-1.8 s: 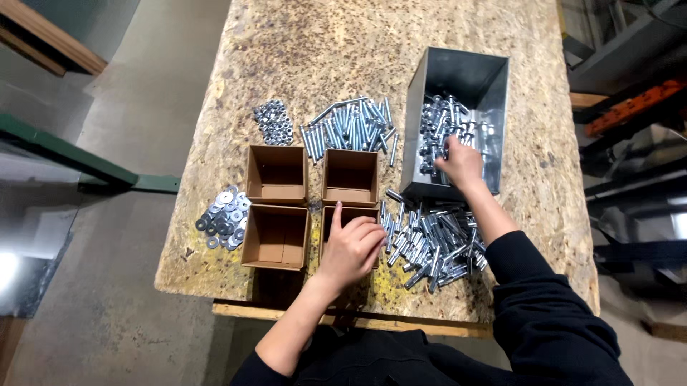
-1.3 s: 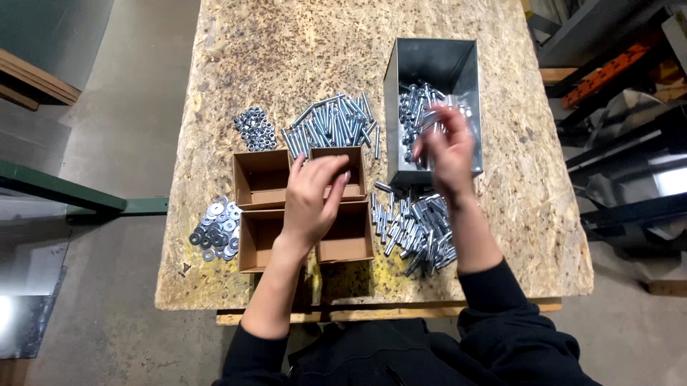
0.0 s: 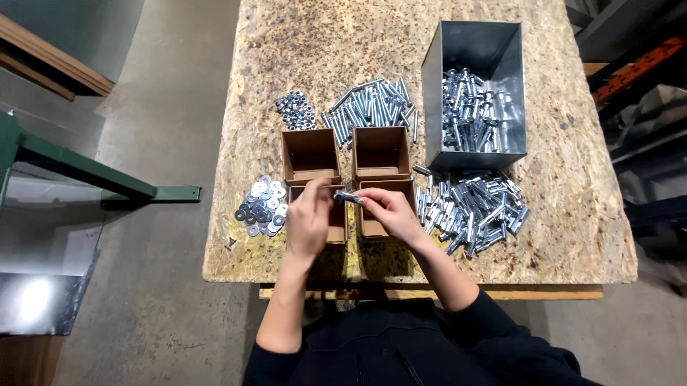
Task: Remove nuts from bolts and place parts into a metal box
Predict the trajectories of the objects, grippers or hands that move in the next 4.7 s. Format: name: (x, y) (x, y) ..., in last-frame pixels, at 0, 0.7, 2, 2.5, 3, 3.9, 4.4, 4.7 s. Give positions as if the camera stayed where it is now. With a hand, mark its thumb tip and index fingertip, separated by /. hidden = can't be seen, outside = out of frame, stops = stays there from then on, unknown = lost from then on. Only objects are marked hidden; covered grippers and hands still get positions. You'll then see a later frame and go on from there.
steel anchor bolt: (351, 198) (347, 195) (357, 176) (389, 195) (388, 203) (415, 209) (447, 201) (433, 204)
metal anchor sleeve: hidden hidden hidden hidden hidden (408, 208) (400, 216) (396, 219)
flat steel washer: hidden hidden (345, 174) (323, 225) (321, 227) stops
left hand: (326, 191)/(332, 203) (334, 187)/(328, 188) (348, 181)/(348, 149) (326, 230)/(322, 218) (331, 228)/(321, 222) (399, 213)/(402, 202) (385, 218)/(388, 218) (386, 231)/(384, 222)
right hand: (359, 202)/(349, 198) (352, 193)/(341, 189) (367, 175)/(359, 167) (397, 202)/(386, 192) (395, 211)/(388, 198) (416, 211)/(408, 196) (454, 207)/(448, 196) (441, 211)/(435, 197)

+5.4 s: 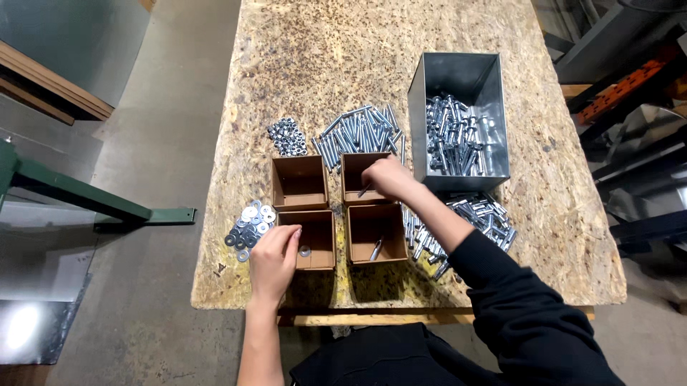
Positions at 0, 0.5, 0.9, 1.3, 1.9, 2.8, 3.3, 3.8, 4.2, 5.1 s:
steel anchor bolt: hidden hidden hidden (461, 159) (413, 168) (344, 229) (357, 231) (360, 235) (356, 232) (336, 224)
small hex nut: hidden hidden hidden hidden hidden (329, 227) (339, 228) (348, 228) (342, 229) (323, 220)
left hand: (298, 232)/(303, 229) (302, 226)/(307, 223) (321, 221)/(326, 220) (317, 221)/(322, 221) (336, 196)/(339, 183) (325, 211)/(328, 259) (334, 225)/(339, 209) (344, 230)/(348, 225) (340, 229)/(341, 222) (323, 207)/(320, 227)
right hand: (370, 180)/(365, 185) (370, 188)/(369, 190) (460, 149)/(460, 143) (458, 159)/(462, 158) (417, 172)/(414, 158) (361, 234)/(347, 228) (371, 235)/(356, 227) (369, 231)/(353, 222) (366, 229)/(355, 221) (346, 229)/(334, 217)

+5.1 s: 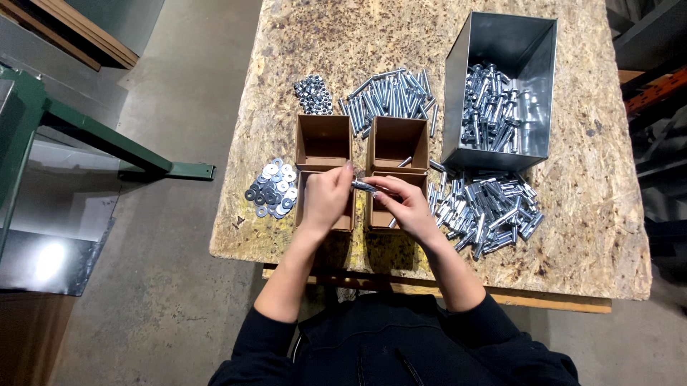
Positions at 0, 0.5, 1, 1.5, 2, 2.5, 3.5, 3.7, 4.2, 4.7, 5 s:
small cardboard box: (324, 200) (324, 200) (325, 199) (320, 198) (311, 202) (310, 204) (325, 200) stops
steel anchor bolt: (365, 187) (388, 162) (413, 165) (409, 185) (416, 184) (416, 185) (403, 180) (401, 179) (399, 181) (398, 140) (398, 138)
small hex nut: (351, 182) (361, 192) (361, 192) (361, 192) hidden hidden (321, 200) (322, 201) (310, 188) (311, 151) hidden
left hand: (353, 168)/(347, 189) (318, 160)/(327, 184) (363, 217)/(366, 207) (356, 221)/(356, 209) (367, 200)/(363, 193) (365, 194)/(360, 189) (319, 203)/(321, 200) (321, 205)/(322, 202) (313, 191)/(315, 189) (313, 153)/(312, 151) (316, 150)/(316, 147)
right hand: (375, 192)/(364, 178) (394, 173)/(387, 159) (422, 174)/(416, 164) (414, 193)/(411, 183) (420, 192)/(418, 182) (421, 193)/(418, 182) (409, 187)/(406, 177) (405, 187)/(402, 176) (404, 186)/(400, 177) (406, 147)/(400, 136) (405, 146)/(399, 135)

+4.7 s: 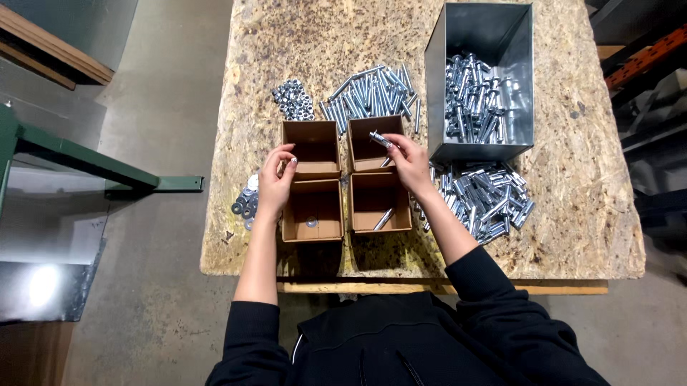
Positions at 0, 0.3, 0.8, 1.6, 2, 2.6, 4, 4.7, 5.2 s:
steel anchor bolt: (382, 140) (381, 139) (373, 141) (375, 173) (390, 197) (435, 177) (375, 162) stops
steel anchor bolt: hidden hidden hidden hidden hidden hidden hidden (475, 120) (517, 93)
left hand: (296, 162)/(296, 160) (299, 157)/(300, 154) (291, 160)/(301, 141) (329, 210)/(330, 200) (348, 209)/(343, 200) (367, 194)/(379, 189) (374, 154)/(368, 154) (331, 180)/(333, 178) (343, 170)/(347, 163)
right hand: (391, 147)/(384, 136) (390, 146)/(383, 135) (382, 148)/(375, 137) (387, 178)/(375, 169) (401, 203)/(391, 192) (444, 189)/(438, 178) (495, 151)/(495, 140) (465, 120)/(477, 129) (527, 91)/(521, 90)

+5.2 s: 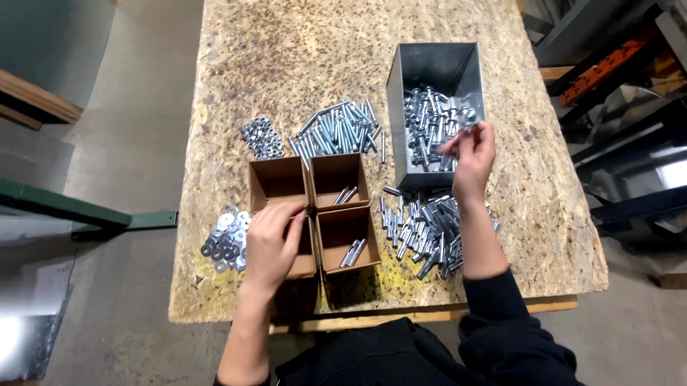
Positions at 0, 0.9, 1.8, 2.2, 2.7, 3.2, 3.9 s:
steel anchor bolt: (462, 131) (323, 242) (305, 244) (301, 248) (300, 249) (306, 242) (326, 226)
left hand: (301, 214)/(306, 206) (291, 224)/(311, 259) (295, 241)/(298, 233) (294, 231)/(296, 260) (292, 232)/(292, 251) (296, 240)/(300, 231) (292, 191)/(284, 185)
right hand: (470, 128)/(465, 128) (328, 244)/(322, 239) (310, 247)/(302, 240) (307, 250)/(300, 243) (305, 253)/(300, 246) (308, 246)/(303, 239) (330, 231)/(325, 221)

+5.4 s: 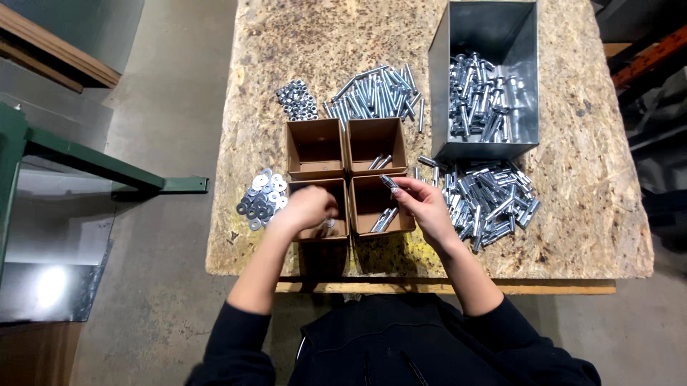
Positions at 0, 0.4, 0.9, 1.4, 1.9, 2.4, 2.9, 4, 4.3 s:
steel anchor bolt: (391, 186) (383, 190) (432, 165) (433, 170) (371, 165) stops
steel anchor bolt: hidden hidden hidden hidden hidden hidden (471, 120) (430, 148) (357, 200)
metal anchor sleeve: hidden (377, 187) (376, 201) (374, 214) (372, 224) stops
left hand: (331, 220)/(332, 220) (383, 194)/(387, 182) (388, 182)/(387, 180) (383, 213)/(381, 208) (309, 197)/(316, 194) (298, 203)/(306, 200) (301, 201)/(308, 199) (344, 194)/(350, 179) (345, 204)/(345, 188)
right hand: (394, 191)/(391, 179) (389, 195)/(388, 175) (438, 179)/(435, 170) (433, 177)/(431, 163) (372, 152)/(369, 159) (393, 140)/(387, 138) (467, 125)/(466, 121) (441, 158)/(436, 146) (368, 200)/(355, 193)

